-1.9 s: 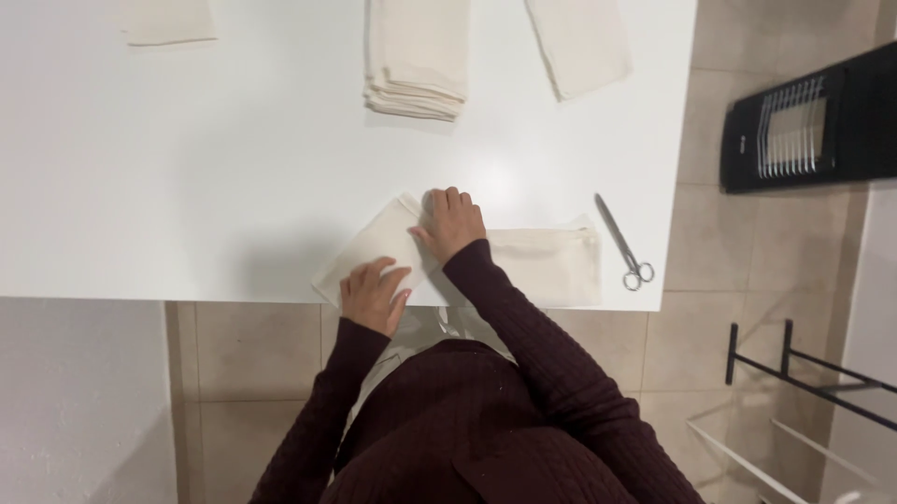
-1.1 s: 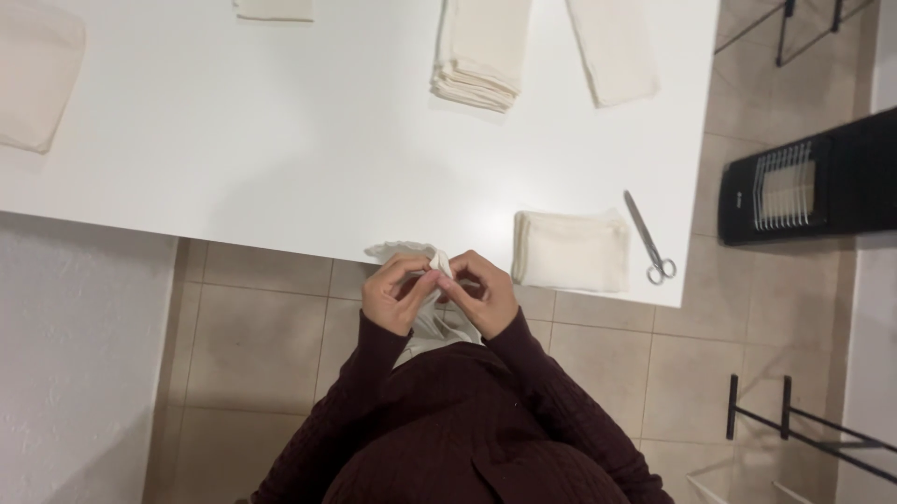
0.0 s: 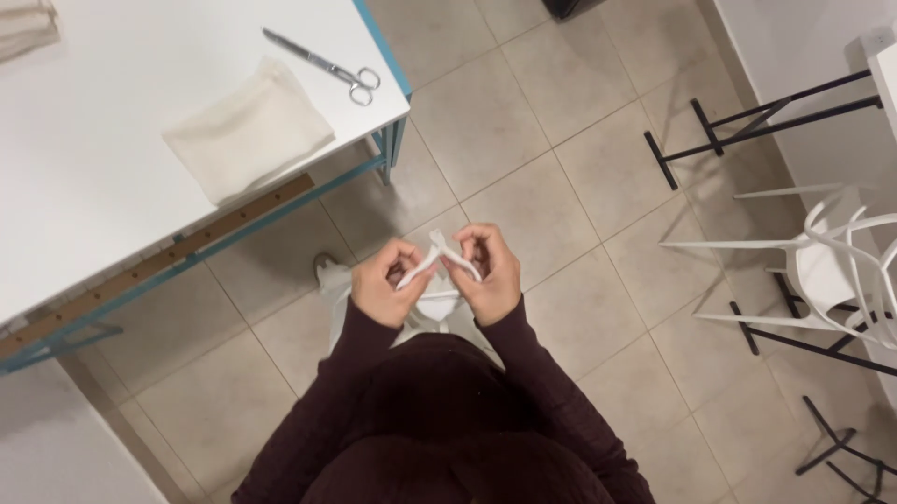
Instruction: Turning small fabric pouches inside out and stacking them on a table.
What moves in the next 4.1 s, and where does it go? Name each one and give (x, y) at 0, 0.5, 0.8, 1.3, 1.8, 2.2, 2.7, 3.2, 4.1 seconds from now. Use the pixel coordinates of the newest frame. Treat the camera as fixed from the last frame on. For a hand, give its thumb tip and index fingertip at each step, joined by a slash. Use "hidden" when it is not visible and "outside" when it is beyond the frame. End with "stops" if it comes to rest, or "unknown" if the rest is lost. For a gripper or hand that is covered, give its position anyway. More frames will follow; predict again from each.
cream fabric pouch: (437, 266) (436, 245) (431, 253) (438, 255) (414, 274) (427, 285) (438, 290) (442, 280) (423, 280)
left hand: (438, 267)/(423, 259) (449, 260)/(438, 280) (417, 240)/(405, 258) (447, 275)/(434, 273) (408, 232)/(396, 230) (438, 257)/(423, 240) (434, 281)/(433, 266) (422, 303)/(425, 308) (387, 288)/(405, 300)
right hand: (445, 257)/(458, 236) (457, 238)/(456, 230) (440, 249)/(452, 263) (449, 236)/(454, 232) (406, 292)/(430, 303) (415, 281)/(432, 276) (436, 274)/(450, 268) (438, 248)/(447, 233) (456, 281)/(431, 252)

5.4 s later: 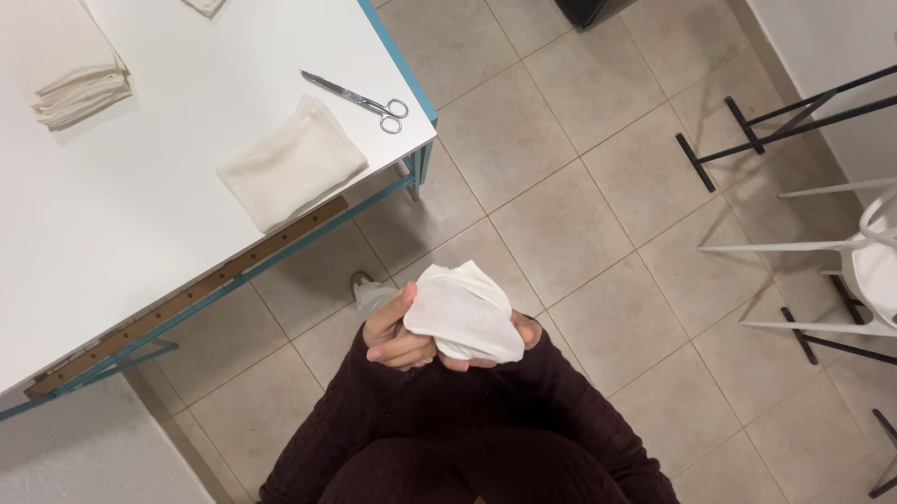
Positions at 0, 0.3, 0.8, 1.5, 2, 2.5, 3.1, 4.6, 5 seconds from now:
cream fabric pouch: (462, 312) (468, 314) (464, 279) (437, 282) (445, 276) (425, 254) (460, 260) (505, 252) (448, 263)
left hand: (408, 279)/(433, 329) (396, 294)/(430, 315) (402, 295)/(416, 251) (346, 270)/(349, 270) (381, 268)/(377, 268) (448, 266)/(451, 259) (453, 267)/(456, 258) (410, 260)/(409, 256) (358, 238)/(363, 232)
right hand: (525, 361)/(466, 333) (537, 330)/(474, 318) (492, 301)/(469, 267) (505, 251)/(485, 250) (510, 251)/(486, 234) (452, 286)/(471, 219) (474, 263)/(468, 253) (577, 208)/(559, 225) (537, 220)/(523, 238)

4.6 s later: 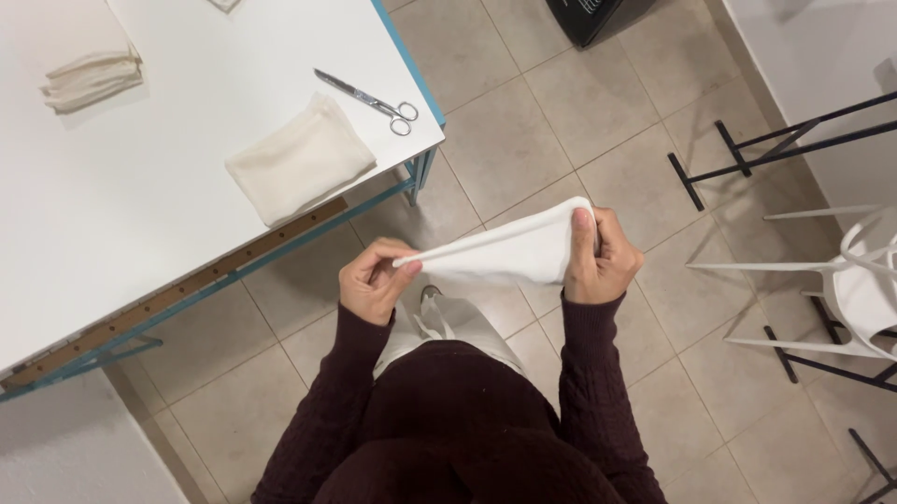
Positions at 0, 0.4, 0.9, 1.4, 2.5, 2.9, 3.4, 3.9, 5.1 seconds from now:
cream fabric pouch: (512, 252) (457, 261) (450, 215) (342, 241) (313, 141) (310, 153) stops
cream fabric pouch: hidden hidden hidden hidden outside outside outside outside (46, 367)
left hand: (414, 257)/(414, 253) (365, 233)/(369, 227) (405, 285)/(388, 205) (311, 217)/(332, 207) (169, 87)/(169, 88) (140, 58)/(138, 57) outside outside (88, 364)/(73, 388)
right hand: (583, 212)/(564, 228) (545, 222)/(529, 239) (445, 213)/(447, 208) (387, 222)/(397, 166) (299, 166)/(277, 136) (289, 149)/(267, 117) (240, 113)/(224, 68) (139, 199)/(121, 150) (155, 338)/(128, 327)

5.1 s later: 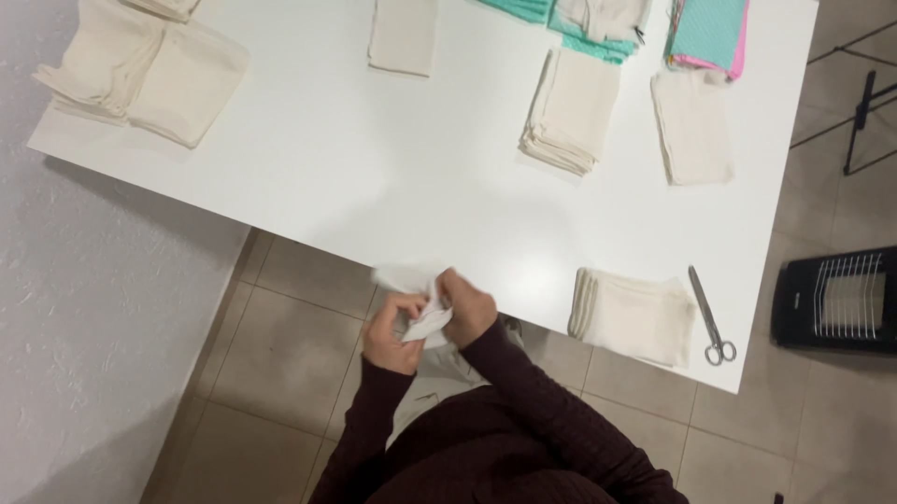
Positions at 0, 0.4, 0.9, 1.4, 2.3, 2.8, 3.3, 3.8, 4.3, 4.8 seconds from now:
cream fabric pouch: (418, 301) (452, 299) (566, 340) (739, 481) outside outside outside outside outside outside
left hand: (428, 315)/(413, 325) (458, 284)/(433, 280) (562, 348)/(534, 333) (730, 435)/(719, 403) outside outside outside outside outside outside
right hand: (441, 313)/(441, 296) (454, 303)/(461, 317) (553, 333)/(570, 336) (657, 480)/(647, 486) outside outside outside outside outside outside

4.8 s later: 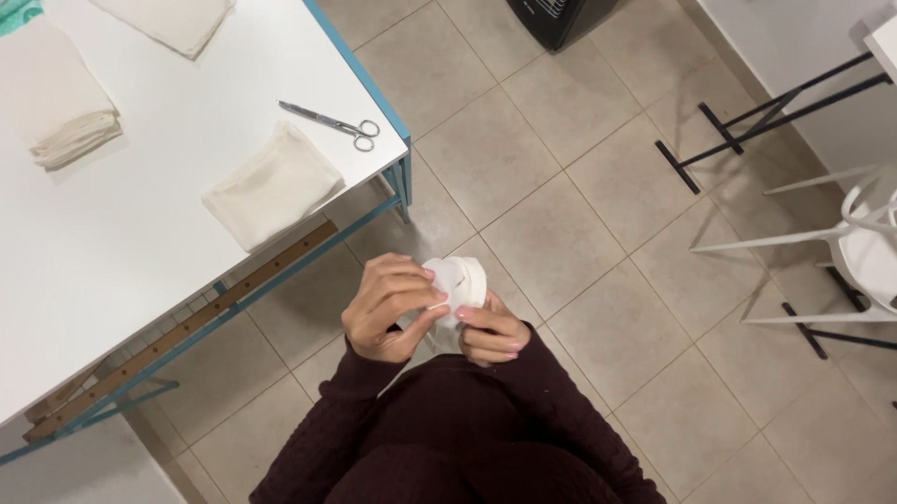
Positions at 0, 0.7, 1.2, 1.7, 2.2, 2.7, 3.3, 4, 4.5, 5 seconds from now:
cream fabric pouch: (457, 287) (434, 269) (458, 290) (410, 270) (444, 270) (451, 264) (472, 288) (466, 273) (407, 305) (282, 295)
left hand: (452, 307)/(443, 293) (335, 266)/(337, 262) (436, 279)/(450, 266) (331, 212)/(329, 215) (437, 261)/(435, 246) (430, 256)/(424, 253) (436, 274)/(431, 269) (379, 259)/(374, 261) (394, 306)/(383, 288) (254, 324)/(239, 307)
right hand: (465, 315)/(447, 291) (536, 259)/(544, 256) (453, 292)/(447, 283) (523, 269)/(537, 274) (466, 273)/(466, 269) (488, 262)/(489, 263) (539, 230)/(529, 249) (557, 229)/(544, 240) (414, 300)/(412, 292) (263, 279)/(257, 272)

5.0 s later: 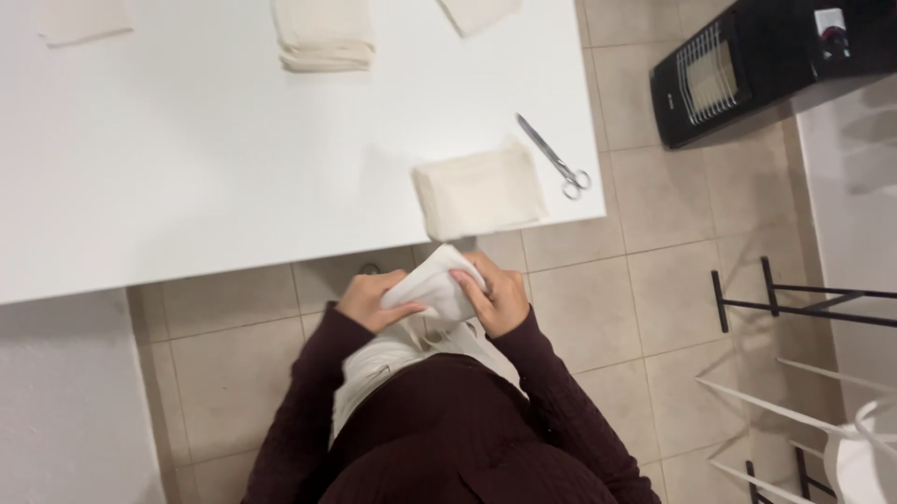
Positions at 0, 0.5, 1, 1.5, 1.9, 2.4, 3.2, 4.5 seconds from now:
cream fabric pouch: (479, 190) (479, 190) (466, 176) (478, 179) hidden hidden hidden hidden
cream fabric pouch: (437, 284) (302, 236) stops
stack of cream fabric pouches: (478, 192) (478, 192) (464, 178) (476, 181) (477, 177) (334, 183) outside outside
left hand: (421, 307)/(411, 283) (274, 187)/(257, 155) (434, 206)/(424, 198) (435, 190)/(430, 187) (469, 193)/(433, 176) (311, 195)/(281, 169) outside outside
right hand: (455, 274)/(450, 263) (411, 194)/(441, 169) (448, 195)/(453, 196) (470, 195)/(467, 196) (469, 200)/(466, 194) (392, 187)/(378, 174) (17, 331)/(36, 324) (18, 218)/(14, 191)

